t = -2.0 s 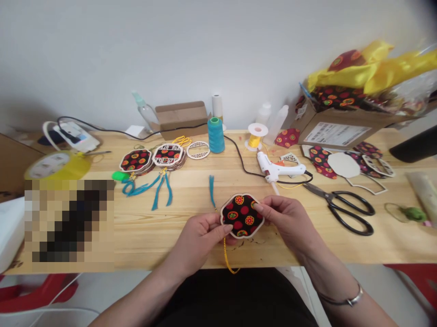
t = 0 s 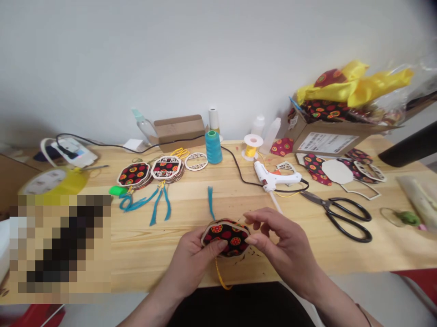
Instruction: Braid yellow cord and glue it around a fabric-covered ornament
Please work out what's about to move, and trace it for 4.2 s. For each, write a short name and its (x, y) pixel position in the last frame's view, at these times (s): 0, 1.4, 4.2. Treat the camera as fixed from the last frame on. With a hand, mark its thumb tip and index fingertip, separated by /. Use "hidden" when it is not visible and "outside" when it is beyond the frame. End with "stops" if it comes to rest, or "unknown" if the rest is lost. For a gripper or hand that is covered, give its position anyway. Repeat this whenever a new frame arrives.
black patterned fabric ornament with yellow cord: (226, 238) (214, 237) (188, 234)
left hand: (228, 240)/(234, 229) (219, 239)/(227, 226) (193, 231)/(204, 223)
right hand: (248, 235)/(248, 222) (236, 238)/(231, 228) (263, 255)/(251, 241)

